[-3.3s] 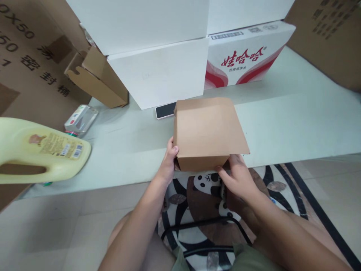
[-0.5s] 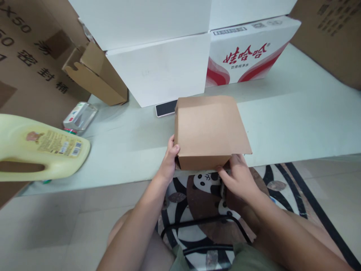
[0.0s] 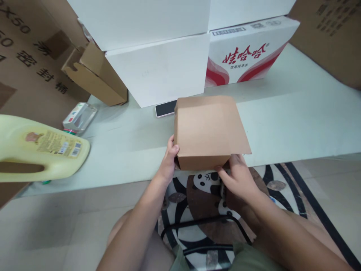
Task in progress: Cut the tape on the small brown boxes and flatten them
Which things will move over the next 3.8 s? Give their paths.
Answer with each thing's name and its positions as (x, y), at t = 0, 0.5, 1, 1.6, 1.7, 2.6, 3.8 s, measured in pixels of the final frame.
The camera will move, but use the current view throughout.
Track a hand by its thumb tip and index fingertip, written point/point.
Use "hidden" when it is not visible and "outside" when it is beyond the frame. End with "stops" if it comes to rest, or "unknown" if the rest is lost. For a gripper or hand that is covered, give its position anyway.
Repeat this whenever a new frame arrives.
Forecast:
left hand: (175, 144)/(178, 135) (175, 144)/(179, 135) (175, 144)/(179, 135) (175, 144)/(179, 135) (175, 144)/(179, 135) (175, 142)/(180, 134) (171, 145)/(166, 129)
right hand: (218, 165)/(219, 159) (218, 165)/(220, 159) (218, 165)/(220, 159) (218, 166)/(220, 160) (218, 166)/(220, 160) (217, 167)/(220, 163) (223, 157)/(231, 155)

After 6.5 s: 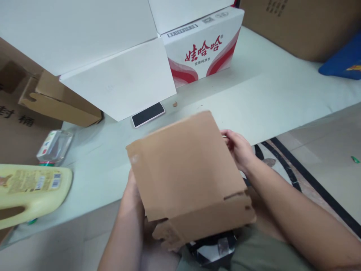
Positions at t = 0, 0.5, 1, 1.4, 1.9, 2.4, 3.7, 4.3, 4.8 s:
small brown cardboard box: (188, 179) (166, 155) (203, 84) (233, 28) stops
small brown cardboard box: (61, 102) (61, 102) (61, 102) (61, 102) (61, 102) (61, 102) (176, 140) (175, 138) (175, 135)
right hand: (226, 131)/(217, 138) (213, 146)/(212, 142) unknown

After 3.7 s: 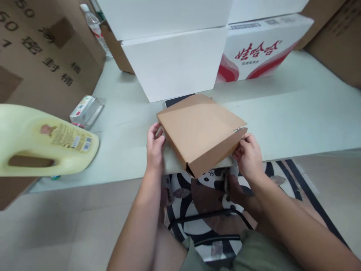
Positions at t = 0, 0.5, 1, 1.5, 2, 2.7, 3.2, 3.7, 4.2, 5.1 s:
left hand: (165, 134)/(158, 124) (164, 128)/(163, 132) (168, 129)/(164, 133) stops
right hand: (235, 141)/(239, 140) (238, 147)/(241, 128) (237, 147)/(237, 127) stops

